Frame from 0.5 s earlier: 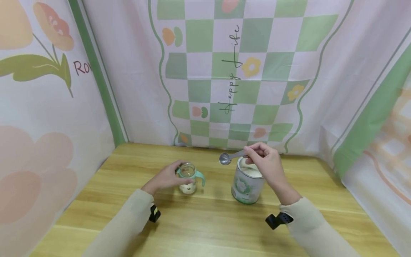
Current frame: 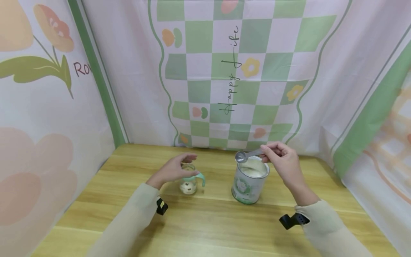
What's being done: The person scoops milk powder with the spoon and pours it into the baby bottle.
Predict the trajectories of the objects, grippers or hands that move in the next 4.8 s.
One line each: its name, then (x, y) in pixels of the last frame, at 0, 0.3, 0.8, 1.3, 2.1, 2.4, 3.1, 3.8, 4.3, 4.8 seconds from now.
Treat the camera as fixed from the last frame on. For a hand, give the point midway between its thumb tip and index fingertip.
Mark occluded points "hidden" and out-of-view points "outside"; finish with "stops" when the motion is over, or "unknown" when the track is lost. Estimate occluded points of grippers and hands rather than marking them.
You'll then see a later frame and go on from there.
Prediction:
metal measuring spoon: (249, 154) (255, 155) (261, 161) (260, 167) (259, 169) (258, 170) (255, 172) (255, 170) (256, 170) (254, 166)
left hand: (207, 164) (214, 161) (227, 160) (242, 166) (258, 167) (263, 169) stops
right hand: (270, 148) (277, 149) (282, 154) (276, 161) (272, 165) (271, 166) (266, 170) (263, 171) (267, 166) (273, 159)

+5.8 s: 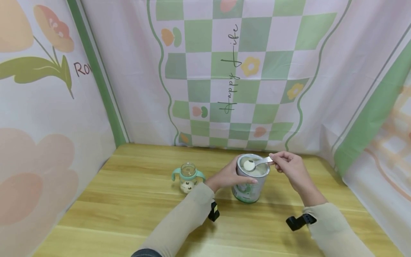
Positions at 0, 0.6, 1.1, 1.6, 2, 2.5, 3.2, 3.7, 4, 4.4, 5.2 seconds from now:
metal measuring spoon: (257, 163) (258, 162) (258, 160) (258, 159) (257, 157) (251, 155) (237, 155) (226, 156) (218, 156) (209, 158) (199, 159)
left hand: (263, 167) (262, 167) (260, 166) (255, 163) (251, 160) (246, 158) (233, 155) (219, 155) (210, 158) (203, 162) (199, 171)
right hand: (278, 158) (280, 155) (280, 154) (280, 153) (279, 151) (273, 149) (259, 149) (248, 150) (240, 151) (231, 153) (220, 155)

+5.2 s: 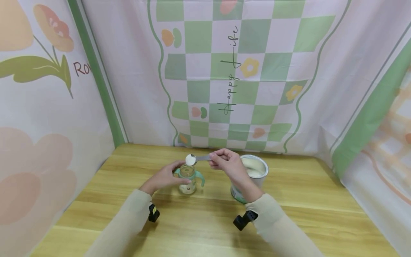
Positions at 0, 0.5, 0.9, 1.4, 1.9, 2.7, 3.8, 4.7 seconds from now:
metal measuring spoon: (198, 159) (196, 160) (195, 161) (195, 164) (194, 167) (193, 171) (193, 171) (197, 163)
right hand: (219, 155) (218, 157) (216, 159) (214, 162) (211, 166) (209, 176) (210, 176) (215, 163)

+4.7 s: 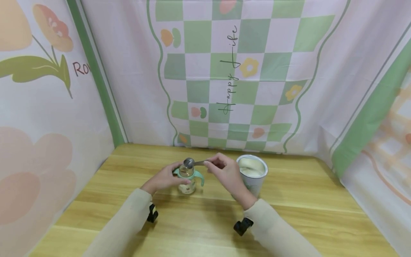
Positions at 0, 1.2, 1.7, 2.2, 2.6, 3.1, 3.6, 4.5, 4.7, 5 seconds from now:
metal measuring spoon: (196, 163) (214, 158) (226, 158) (239, 157) (249, 156) (256, 161) (257, 164) (256, 168) stops
left hand: (198, 172) (199, 172) (200, 170) (212, 164) (225, 162) (239, 165) (246, 167) (257, 168) stops
right hand: (214, 163) (235, 152) (249, 151) (263, 151) (273, 151) (279, 155) (274, 161) (269, 164) stops

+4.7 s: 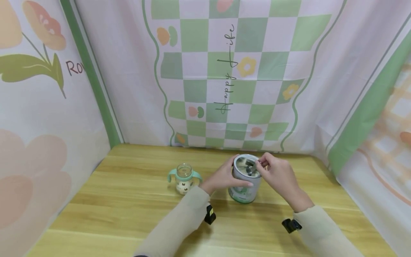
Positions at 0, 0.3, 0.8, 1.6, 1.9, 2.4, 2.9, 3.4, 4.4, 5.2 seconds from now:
metal measuring spoon: (254, 168) (252, 169) (248, 168) (245, 170) (244, 169) (248, 167) (250, 166) (250, 166) (253, 161) (253, 160)
right hand: (267, 163) (264, 163) (259, 162) (251, 168) (253, 167) (262, 162) (267, 161) (269, 160) (276, 156) (276, 154)

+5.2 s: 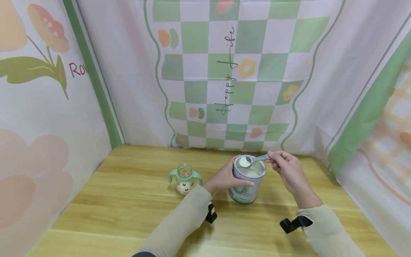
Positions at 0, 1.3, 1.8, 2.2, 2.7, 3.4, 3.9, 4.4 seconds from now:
metal measuring spoon: (253, 160) (240, 158) (234, 156) (226, 156) (214, 157) (199, 157) (195, 162) (194, 165)
left hand: (259, 169) (240, 163) (223, 162) (207, 165) (199, 170) stops
right hand: (276, 154) (263, 154) (258, 152) (251, 152) (238, 153) (221, 156) (217, 162) (214, 166)

